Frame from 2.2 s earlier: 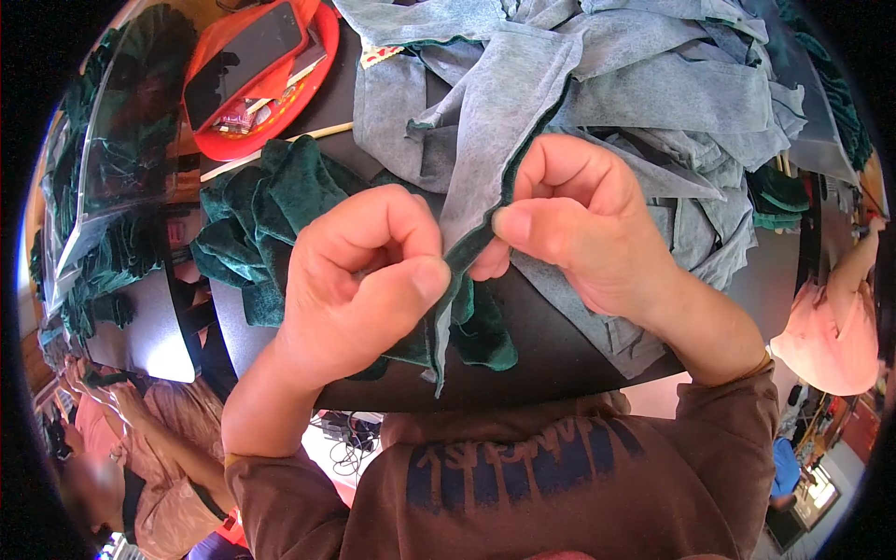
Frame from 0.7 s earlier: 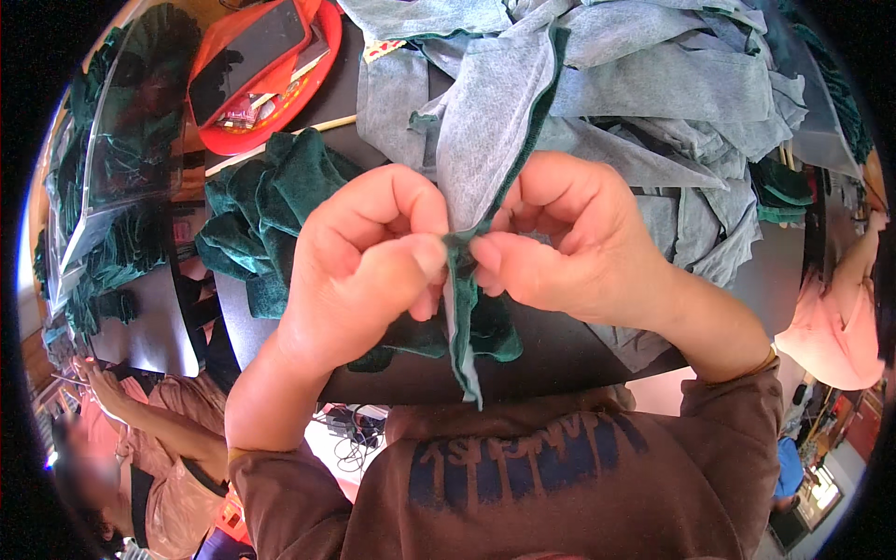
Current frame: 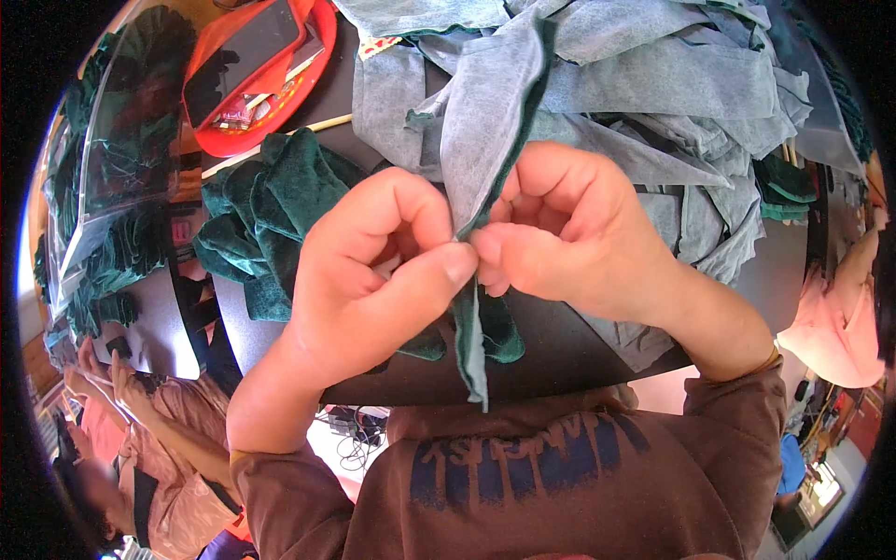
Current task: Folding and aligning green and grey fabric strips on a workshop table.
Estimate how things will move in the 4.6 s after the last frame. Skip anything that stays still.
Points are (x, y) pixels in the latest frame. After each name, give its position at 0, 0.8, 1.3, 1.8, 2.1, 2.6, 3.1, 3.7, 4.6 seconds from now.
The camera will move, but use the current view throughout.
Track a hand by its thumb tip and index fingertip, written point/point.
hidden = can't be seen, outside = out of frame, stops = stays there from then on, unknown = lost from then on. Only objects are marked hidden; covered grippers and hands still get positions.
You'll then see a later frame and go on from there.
grey and green velvet fabric strip: (469, 221) (465, 187) (482, 173) (499, 150) (498, 160) (494, 147) (495, 156) (473, 153) (537, 225)
left hand: (467, 263)/(435, 247) (419, 250)/(459, 218) (437, 247)/(458, 198) (452, 230)/(469, 193) (436, 231)/(478, 198) (468, 253)/(486, 207) (467, 261)/(492, 209) (454, 237)/(431, 101) (491, 395)/(540, 195)
right hand: (482, 243)/(494, 245) (482, 222)/(485, 219) (482, 214)/(498, 211) (499, 189)/(509, 196) (512, 199)/(533, 200) (520, 187)/(533, 188) (525, 186)/(535, 188) (528, 117)/(487, 134) (484, 324)/(474, 294)

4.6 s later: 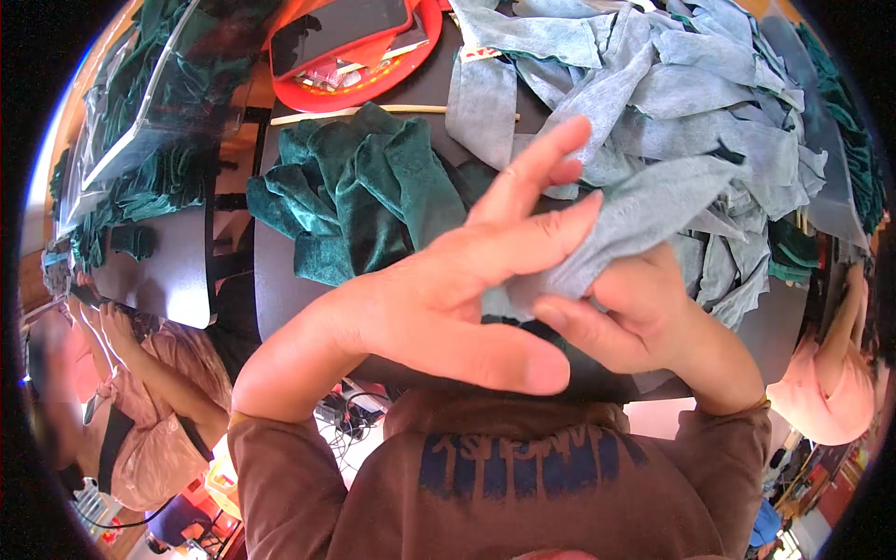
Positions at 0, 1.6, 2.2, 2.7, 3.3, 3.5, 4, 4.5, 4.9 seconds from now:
grey and green velvet fabric strip: (609, 235) (606, 211) (616, 214) (611, 219) (588, 208) (606, 202) (570, 230) (570, 251) (553, 252)
left hand: (544, 375)/(617, 212) (587, 329)/(572, 199) (607, 342)/(564, 256) (591, 343)/(570, 267) (543, 245)/(581, 198) (553, 251)/(600, 226) (546, 267)/(598, 242) (521, 251)/(586, 228) (546, 307)/(571, 274)
right hand: (545, 312)/(542, 285) (570, 245)/(511, 217) (680, 202)/(558, 175) (600, 237)/(539, 215) (636, 227)/(549, 158) (618, 236)/(577, 186) (543, 282)/(511, 199) (547, 301)/(507, 188) (532, 292)/(514, 195)

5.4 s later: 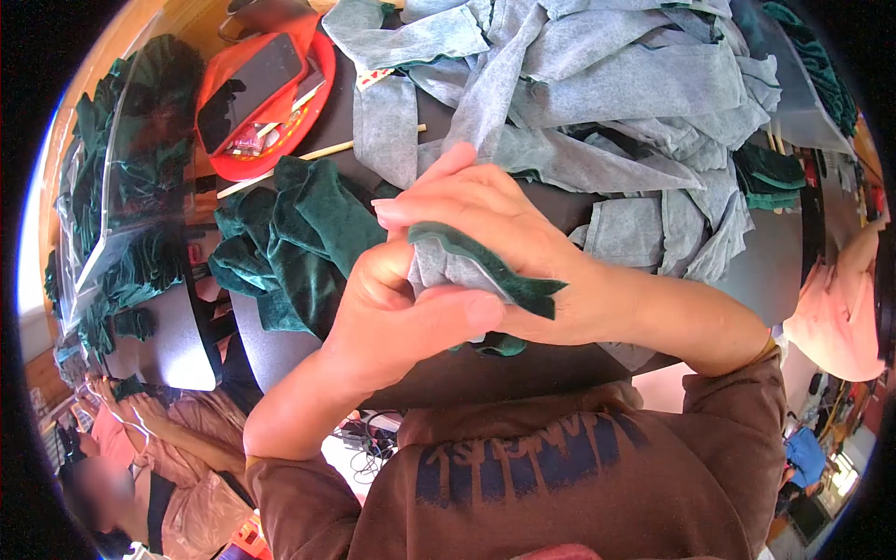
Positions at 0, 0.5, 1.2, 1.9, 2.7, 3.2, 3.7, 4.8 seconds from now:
grey and green velvet fabric strip: (455, 262) (431, 266) (441, 268) (437, 257) (426, 252) (472, 240) (476, 243) (478, 262)
left hand: (485, 334)/(490, 294) (460, 305)/(459, 274) (450, 311)/(472, 257) (427, 254)/(434, 227) (417, 250)/(426, 223) (456, 272)/(457, 254) (464, 307)/(466, 277) (371, 242)/(370, 212)
right hand: (449, 305)/(398, 214) (484, 341)/(404, 211) (481, 263)/(480, 246) (479, 272)/(479, 245) (470, 268)/(462, 237) (494, 236)/(484, 207) (467, 233)/(467, 205) (495, 259)/(496, 232)

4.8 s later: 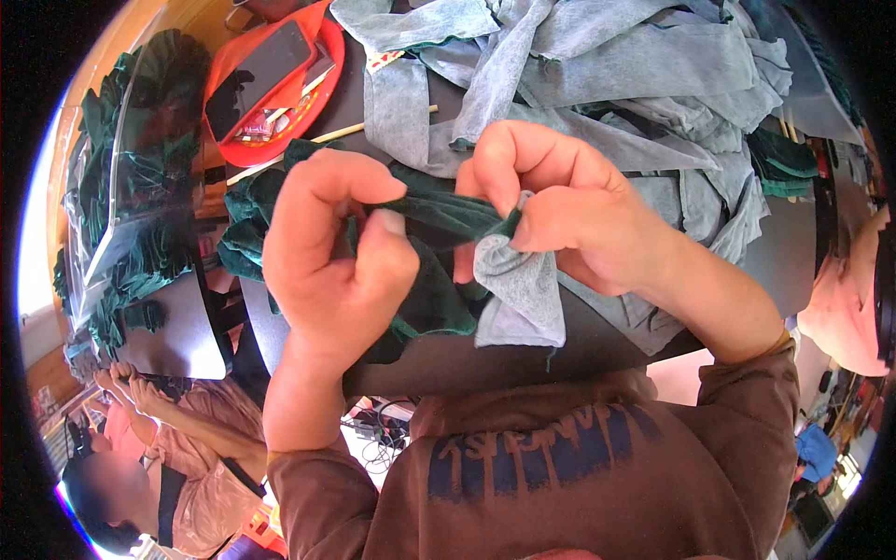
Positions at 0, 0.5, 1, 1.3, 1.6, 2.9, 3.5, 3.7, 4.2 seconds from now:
grey and green velvet fabric strip: (493, 238) (484, 212) (443, 254) (449, 246) (464, 250) (468, 222) (470, 201) (466, 200) (486, 174)
left hand: (382, 220)/(380, 188) (426, 212)/(406, 167) (308, 162)/(289, 157) (299, 167)/(285, 163) (311, 162)/(295, 158) (444, 232)/(430, 205) (446, 230)/(449, 191) (426, 220)/(439, 185) (451, 235)/(467, 211)
right hand: (510, 235)/(510, 207) (499, 207)/(485, 186) (482, 256)/(458, 240) (486, 248)/(453, 231) (502, 249)/(472, 226) (508, 235)/(473, 198) (513, 160)/(511, 161) (489, 252)/(506, 242) (532, 149)/(484, 147)

